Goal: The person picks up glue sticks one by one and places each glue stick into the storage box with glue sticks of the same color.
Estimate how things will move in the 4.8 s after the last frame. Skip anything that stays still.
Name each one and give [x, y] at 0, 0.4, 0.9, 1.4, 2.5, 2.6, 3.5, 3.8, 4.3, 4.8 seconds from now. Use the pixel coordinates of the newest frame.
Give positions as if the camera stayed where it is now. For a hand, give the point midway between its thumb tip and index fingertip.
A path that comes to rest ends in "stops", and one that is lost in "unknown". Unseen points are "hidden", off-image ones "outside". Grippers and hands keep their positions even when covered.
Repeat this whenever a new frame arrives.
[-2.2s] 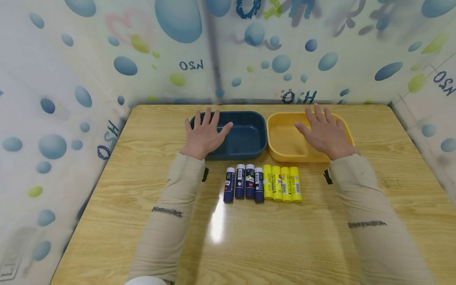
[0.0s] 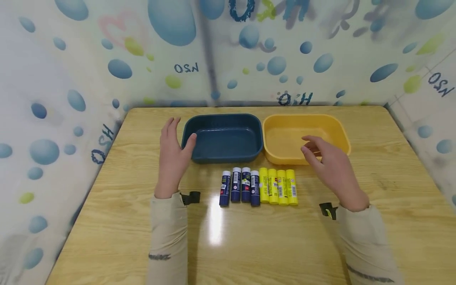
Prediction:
yellow glue stick: [291, 188] [291, 188] [291, 188] [292, 187] [298, 190] [298, 190] [297, 175] [297, 161] [293, 136] [284, 132]
left hand: [184, 125] [178, 131] [180, 137] [182, 142] stops
right hand: [300, 145] [291, 153] [290, 174] [285, 177] [290, 180] [290, 180] [289, 167] [290, 153] [287, 128] [277, 124]

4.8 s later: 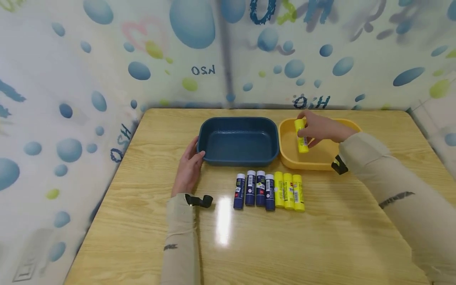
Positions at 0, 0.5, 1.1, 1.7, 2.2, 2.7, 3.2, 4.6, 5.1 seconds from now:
yellow glue stick: [301, 136] [294, 145] [293, 146] [290, 148] [286, 146] stops
right hand: [294, 128] [285, 138] [283, 138] [283, 139] [285, 132] [284, 129] [290, 132] [295, 170] [294, 179]

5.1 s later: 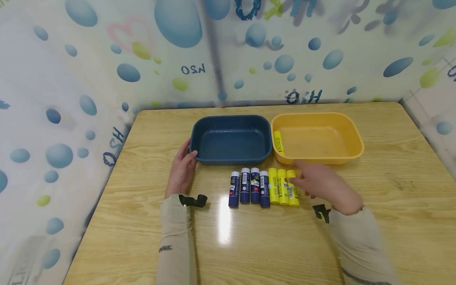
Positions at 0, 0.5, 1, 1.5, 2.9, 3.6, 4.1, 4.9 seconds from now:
yellow glue stick: [293, 188] [292, 188] [296, 188] [300, 190] [307, 160] [308, 138] [304, 129] [295, 135]
right hand: [286, 174] [285, 177] [288, 177] [290, 181] [302, 150] [303, 129] [297, 120] [286, 127]

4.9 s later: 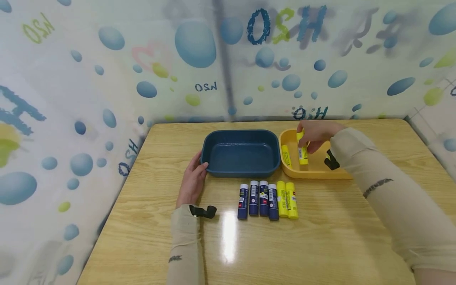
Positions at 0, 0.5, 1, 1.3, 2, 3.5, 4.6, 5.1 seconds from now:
yellow glue stick: [302, 148] [298, 153] [295, 156] stops
right hand: [294, 140] [290, 146] [288, 149] [286, 149] [287, 151] [285, 149] [291, 170] [287, 186]

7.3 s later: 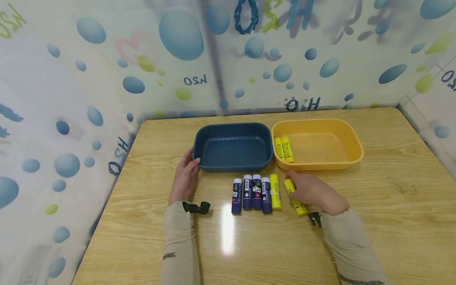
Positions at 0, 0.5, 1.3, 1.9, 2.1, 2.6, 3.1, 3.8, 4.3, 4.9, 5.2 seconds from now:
yellow glue stick: [295, 197] [298, 195] [305, 181] [308, 162] [308, 154] [307, 143] [303, 139] [301, 140] [298, 142] [295, 148] [295, 149]
right hand: [284, 187] [287, 186] [296, 171] [305, 152] [305, 145] [306, 132] [301, 129] [294, 132] [291, 133] [287, 139] [288, 141]

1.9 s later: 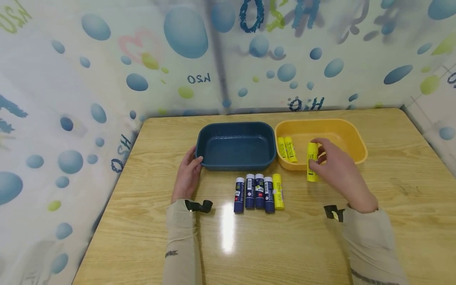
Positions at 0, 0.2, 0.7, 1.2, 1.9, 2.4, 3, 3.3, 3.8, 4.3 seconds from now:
yellow glue stick: [312, 162] [312, 154] [311, 143] [307, 139] [305, 140] [302, 142] [299, 148] stops
right hand: [309, 152] [309, 145] [310, 132] [306, 129] [298, 132] [295, 133] [290, 139] stops

